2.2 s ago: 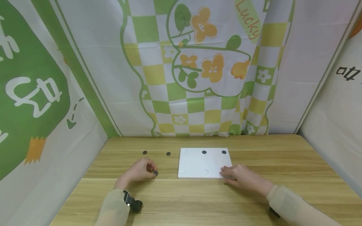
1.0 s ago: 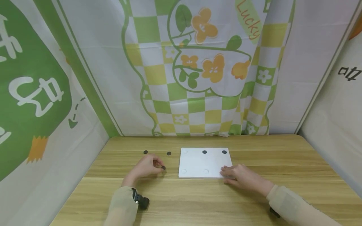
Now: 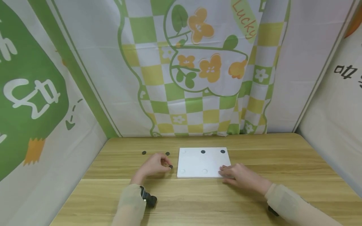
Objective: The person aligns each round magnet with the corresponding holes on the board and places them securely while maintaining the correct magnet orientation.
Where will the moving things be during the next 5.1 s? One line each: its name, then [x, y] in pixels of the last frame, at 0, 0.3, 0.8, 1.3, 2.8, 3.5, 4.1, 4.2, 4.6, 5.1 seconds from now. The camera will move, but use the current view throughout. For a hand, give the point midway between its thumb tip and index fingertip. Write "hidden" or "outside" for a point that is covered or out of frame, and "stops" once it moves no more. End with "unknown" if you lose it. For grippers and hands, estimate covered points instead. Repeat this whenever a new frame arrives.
round black magnet: [171, 166] [174, 166] [180, 164] [184, 164] [200, 166] [205, 168] stops
left hand: [166, 166] [169, 166] [175, 164] [179, 164] [195, 166] [199, 167] stops

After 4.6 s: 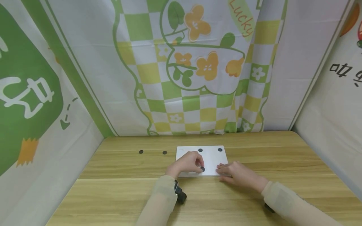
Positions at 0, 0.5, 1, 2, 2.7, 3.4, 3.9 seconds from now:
left hand: [196, 168] [196, 168] [196, 167] [188, 164] [178, 160] [171, 157] [168, 154]

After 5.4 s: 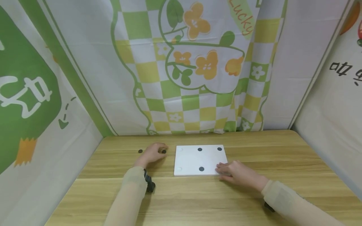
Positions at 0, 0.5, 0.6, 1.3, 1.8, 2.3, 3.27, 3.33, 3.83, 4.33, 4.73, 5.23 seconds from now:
round black magnet: [164, 151] [164, 151] [164, 151] [164, 151] [164, 152] [164, 152] [165, 152] [165, 152] [167, 151] [169, 151] [172, 152] [174, 154]
left hand: [163, 150] [161, 150] [161, 150] [161, 150] [161, 151] [160, 151] [161, 151] [161, 151] [163, 151] [166, 151] [168, 152] [170, 154]

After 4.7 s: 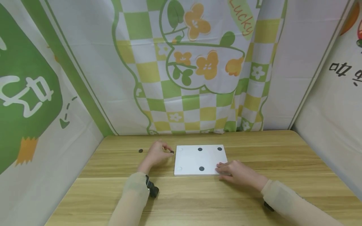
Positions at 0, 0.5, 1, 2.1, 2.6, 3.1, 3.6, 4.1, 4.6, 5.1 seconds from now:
round black magnet: [172, 152] [174, 153] [178, 157] [180, 163] [180, 166] stops
left hand: [168, 152] [170, 154] [173, 157] [175, 163] [175, 165] stops

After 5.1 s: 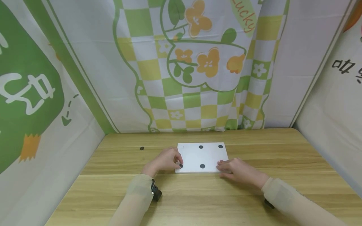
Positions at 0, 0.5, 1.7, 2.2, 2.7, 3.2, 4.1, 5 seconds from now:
left hand: [176, 165] [174, 163] [158, 153] [152, 151] [148, 149] [144, 148] [141, 146] [139, 147]

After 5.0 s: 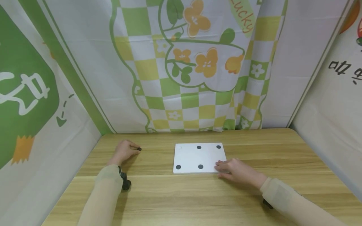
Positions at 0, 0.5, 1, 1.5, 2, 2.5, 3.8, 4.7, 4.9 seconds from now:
round black magnet: [139, 149] [140, 149] [139, 149] [139, 149] [140, 150] [141, 148] [155, 144] [166, 143] [168, 143]
left hand: [136, 148] [136, 149] [136, 149] [136, 149] [136, 150] [137, 149] [152, 144] [162, 143] [164, 143]

